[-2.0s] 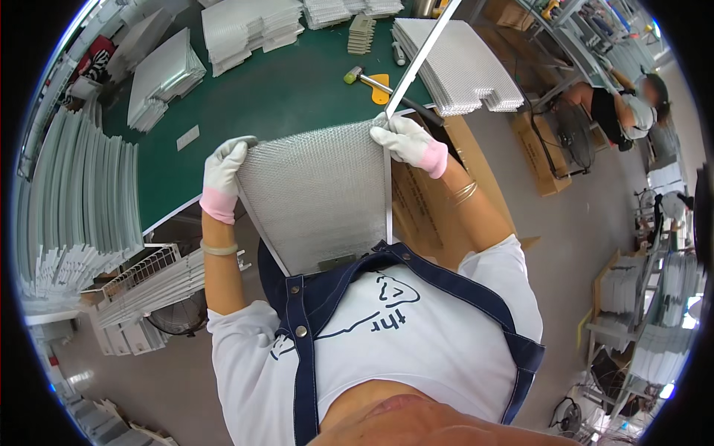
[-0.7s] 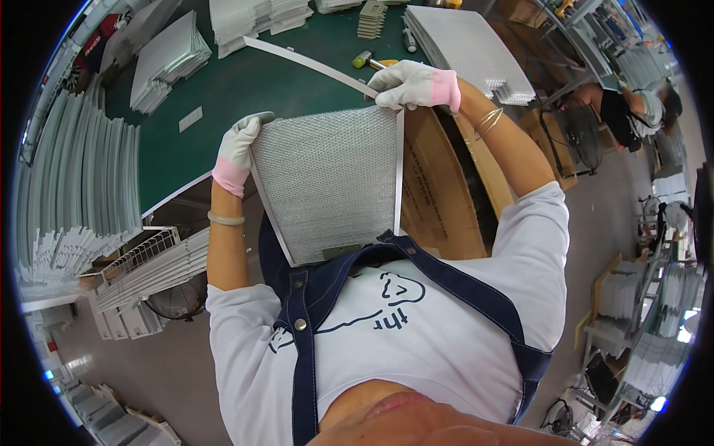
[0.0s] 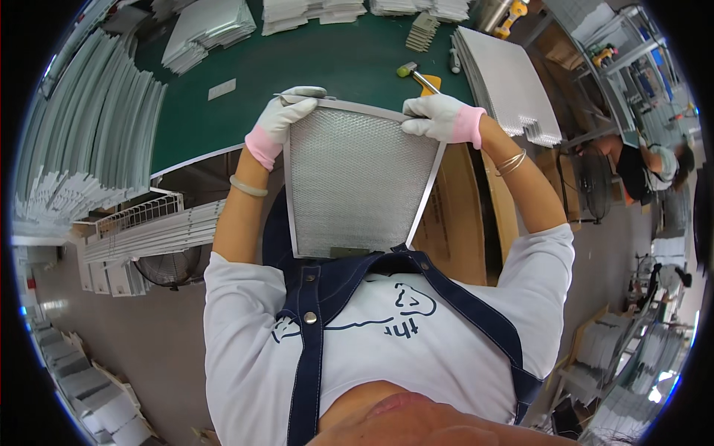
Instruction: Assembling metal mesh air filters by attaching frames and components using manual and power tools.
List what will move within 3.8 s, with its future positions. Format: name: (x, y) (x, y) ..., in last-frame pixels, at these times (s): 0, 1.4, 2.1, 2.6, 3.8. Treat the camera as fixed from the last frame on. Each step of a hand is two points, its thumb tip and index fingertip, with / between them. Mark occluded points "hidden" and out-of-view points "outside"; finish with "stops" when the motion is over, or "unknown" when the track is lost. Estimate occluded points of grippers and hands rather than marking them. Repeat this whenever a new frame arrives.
metal mesh filter with aluminum frame: (357, 178) (345, 178) (348, 179) (352, 178) (345, 187)
left hand: (313, 101)/(322, 93) (300, 122)/(284, 96) (300, 124)/(292, 99) (303, 110)/(310, 97) (301, 130)/(305, 102)
right hand: (406, 127)/(410, 121) (373, 121)/(385, 121) (374, 124)/(384, 123) (350, 115)/(351, 110) (339, 123)/(348, 119)

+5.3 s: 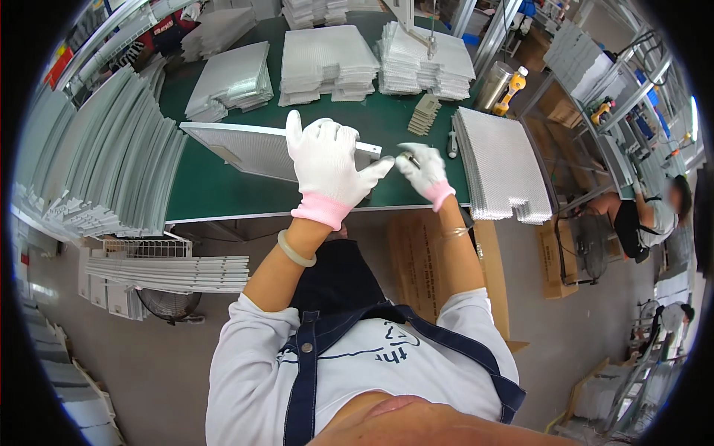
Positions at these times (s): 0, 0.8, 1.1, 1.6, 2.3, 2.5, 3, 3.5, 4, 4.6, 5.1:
metal mesh filter with aluminum frame: (279, 154) (283, 147) (281, 147) (283, 143) (286, 139) (286, 138) (290, 134) stops
mallet with yellow-green tip: (415, 164) (398, 173) (440, 140) (437, 100) (416, 169) (401, 178) stops
arm-mounted power screwdriver with gray feeder: (406, 16) (406, 16) (406, 16) (406, 16) (406, 16) (406, 16) (420, 7) (376, 36) (362, 48) stops
left hand: (385, 161)/(352, 143) (385, 145)/(358, 135) (382, 142)/(359, 136) (382, 139)/(360, 135) (388, 135)/(365, 129) (385, 134)/(362, 128) (387, 131)/(363, 127) (391, 123)/(368, 111) (393, 121)/(382, 102) stops
right hand: (395, 164)/(404, 154) (416, 144)/(398, 155) (412, 128)/(416, 128) (418, 105)/(422, 100) (403, 146)/(406, 141) (400, 153)/(404, 150) outside outside outside outside outside

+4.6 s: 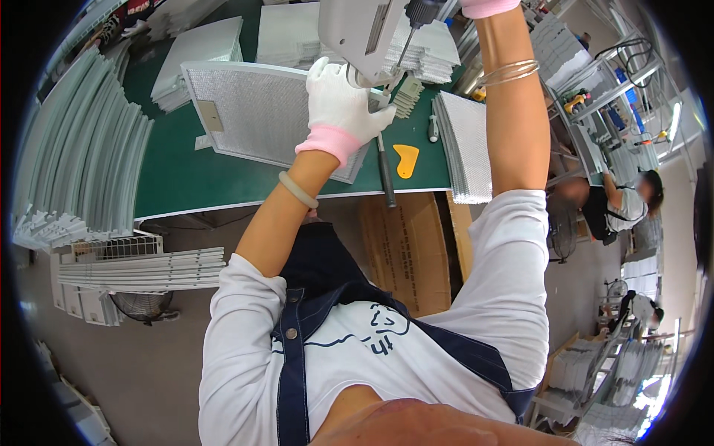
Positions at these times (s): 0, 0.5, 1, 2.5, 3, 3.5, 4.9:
metal mesh filter with aluminum frame: (277, 115) (277, 115) (275, 115) (323, 104) (363, 115) (362, 110) (368, 103)
arm-mounted power screwdriver with gray feeder: (371, 29) (378, 31) (384, 31) (503, 74) hidden hidden outside
left hand: (388, 108)/(376, 82) (389, 110)/(381, 83) (391, 112)/(380, 86) (282, 42)/(275, 22) (357, 32)/(346, 12) (355, 48)/(333, 32) (358, 42)/(338, 30)

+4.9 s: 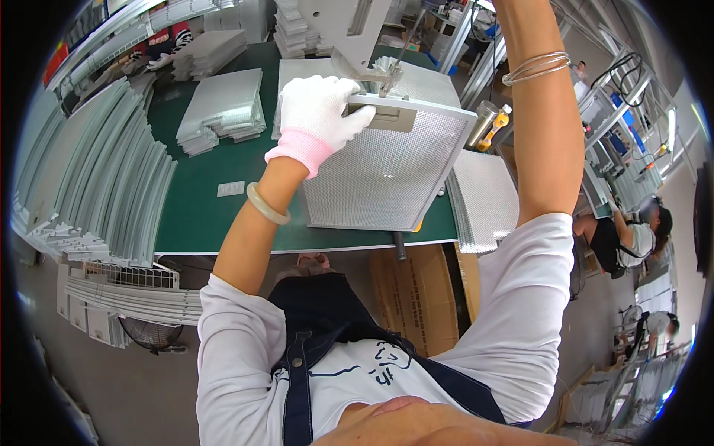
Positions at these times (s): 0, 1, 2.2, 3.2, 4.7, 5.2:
metal mesh filter with aluminum frame: (377, 165) (378, 165) (378, 167) (374, 167) (275, 222) (279, 222)
gray-handled screwdriver: (441, 183) (441, 183) (441, 183) (441, 183) (407, 220) (345, 301)
arm-mounted power screwdriver with gray feeder: (359, 27) (368, 18) (374, 11) (402, 54) hidden hidden
left hand: (368, 109)/(350, 96) (388, 112)/(352, 93) (385, 117)/(352, 104) (371, 110)/(357, 96) (305, 255)/(322, 251) (290, 255)/(301, 251)

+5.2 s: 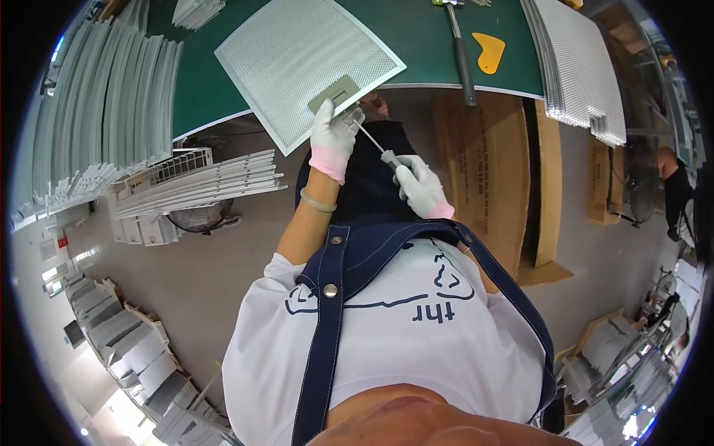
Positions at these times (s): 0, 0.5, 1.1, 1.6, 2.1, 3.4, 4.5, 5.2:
metal mesh filter with aluminum frame: (307, 65) (313, 69) (315, 67) (317, 65) (316, 64) (328, 56) (335, 59) (333, 60)
gray-handled screwdriver: (389, 158) (399, 154) (401, 155) (396, 149) (411, 138) (427, 145) (442, 142) (456, 139)
left hand: (323, 101)/(340, 95) (345, 96)/(361, 91) (343, 94)/(361, 92) (353, 95)/(366, 90) (356, 90)/(376, 94) (371, 98)/(377, 75) (377, 98)/(379, 71) (380, 98)/(382, 72)
right hand: (401, 170)/(396, 162) (400, 165)/(395, 157) (392, 164)/(385, 158) (377, 160)/(377, 148) (390, 150)/(402, 133) (395, 148)/(389, 139) (396, 141)/(388, 139) (404, 138)/(413, 131)

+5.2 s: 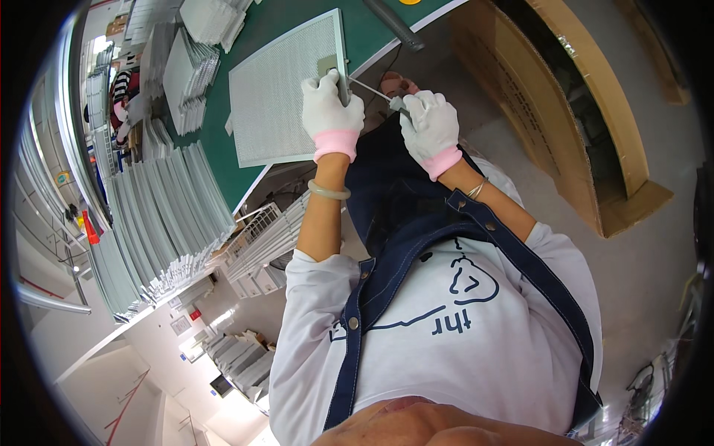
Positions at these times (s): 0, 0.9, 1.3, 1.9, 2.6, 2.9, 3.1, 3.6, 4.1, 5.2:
metal mesh filter with aluminum frame: (286, 98) (287, 98) (285, 101) (287, 99) (289, 101) (287, 102) (287, 104) (298, 114) (296, 115) (282, 118)
gray-handled screwdriver: (397, 104) (396, 110) (390, 109) (395, 107) (399, 93) (386, 110) (396, 94) (390, 102) (361, 113) (375, 118)
left hand: (352, 97)/(336, 74) (364, 89)/(361, 82) (355, 86)/(360, 76) (359, 86)/(358, 77) (354, 86)/(351, 65) (356, 87)/(355, 73) (352, 86)/(343, 62) (367, 127)/(345, 95) (370, 128)/(350, 99) (358, 123)/(343, 102)
right hand: (404, 118)/(406, 106) (426, 98)/(406, 106) (399, 119)/(398, 121) (426, 100)/(404, 109) (407, 108)/(411, 88) (396, 120)/(387, 120) (404, 110)/(403, 95) (376, 119)/(376, 113) (367, 122)/(378, 111) (373, 126)/(381, 119)

